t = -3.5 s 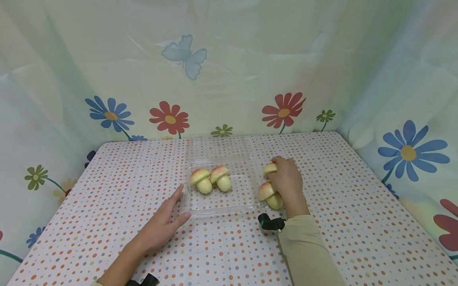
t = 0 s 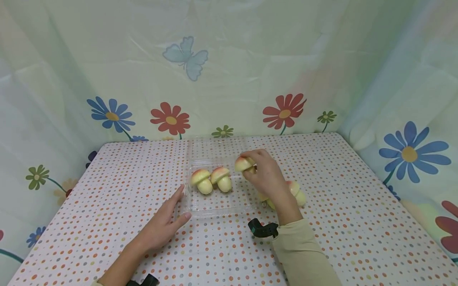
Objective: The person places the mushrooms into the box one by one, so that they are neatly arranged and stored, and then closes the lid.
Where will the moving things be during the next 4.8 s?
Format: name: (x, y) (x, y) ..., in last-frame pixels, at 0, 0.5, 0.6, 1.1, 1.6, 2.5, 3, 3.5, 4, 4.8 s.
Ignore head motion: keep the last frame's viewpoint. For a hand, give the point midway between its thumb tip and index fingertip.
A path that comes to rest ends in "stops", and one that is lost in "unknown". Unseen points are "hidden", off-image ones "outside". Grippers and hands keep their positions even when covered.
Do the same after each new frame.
yellow toy mushroom with red-tinted cap: (245, 166) (241, 169) (241, 169) (240, 173) (239, 176) stops
right hand: (253, 165) (248, 167) (248, 167) (248, 170) (247, 172) (246, 172) (249, 166) (263, 163) (278, 167) (293, 183)

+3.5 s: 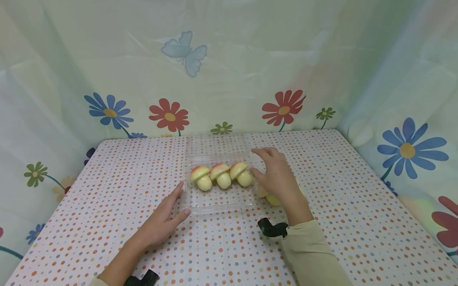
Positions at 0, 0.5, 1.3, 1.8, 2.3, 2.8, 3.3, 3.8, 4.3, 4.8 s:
yellow toy mushroom with red-tinted cap: (292, 190) (292, 190) (292, 190) (291, 189) (292, 188) (294, 179) (286, 168) (268, 161) (255, 163) (242, 169)
right hand: (262, 160) (277, 164) (292, 180) (295, 184) (297, 183) (300, 173) (291, 162) (276, 154) (263, 155) (248, 163)

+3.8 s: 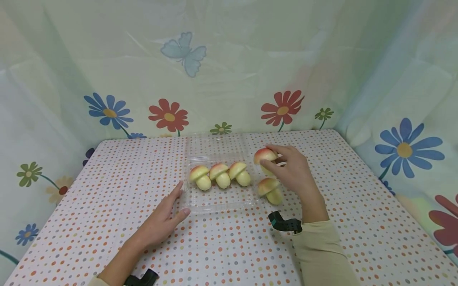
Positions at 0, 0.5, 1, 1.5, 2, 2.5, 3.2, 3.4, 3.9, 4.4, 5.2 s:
yellow toy mushroom with red-tinted cap: (267, 160) (254, 162) (241, 168) (226, 175) (218, 183) (215, 190) (214, 193) stops
right hand: (275, 154) (262, 155) (248, 162) (233, 171) (222, 179) (219, 186) (219, 191) (218, 191) (219, 189) (222, 183) (236, 168)

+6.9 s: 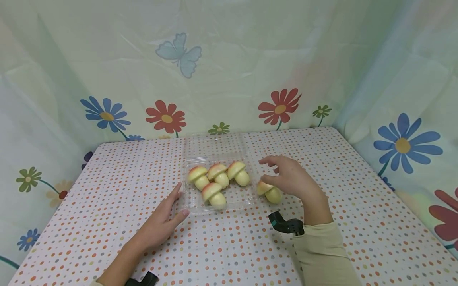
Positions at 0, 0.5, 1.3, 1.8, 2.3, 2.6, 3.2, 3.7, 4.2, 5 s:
yellow toy mushroom with red-tinted cap: (269, 191) (270, 189) (269, 186) (270, 177) (270, 172) (266, 164) (257, 163) (246, 170) (236, 181) (232, 190)
right hand: (270, 171) (276, 184) (275, 181) (277, 172) (277, 166) (276, 160) (267, 160) (255, 167) (245, 177) (241, 188)

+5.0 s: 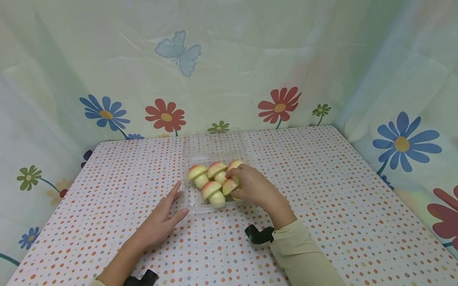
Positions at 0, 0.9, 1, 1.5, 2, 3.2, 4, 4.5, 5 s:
right hand: (241, 187) (240, 189) (241, 189) (239, 186) (241, 169) (257, 147) (256, 154) stops

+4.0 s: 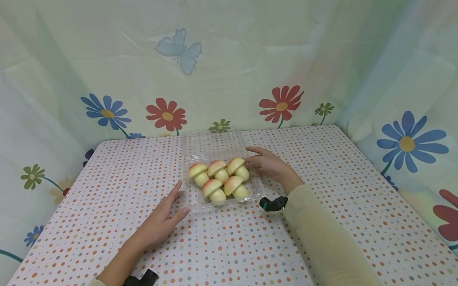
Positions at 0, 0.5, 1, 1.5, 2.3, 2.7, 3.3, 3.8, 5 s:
clear plastic box with hinged lid: (218, 173) (218, 173) (218, 170) (219, 168) (220, 178) (222, 180) stops
right hand: (257, 153) (258, 152) (258, 152) (258, 153) (261, 151) (263, 155) (267, 163) (269, 174) (269, 186)

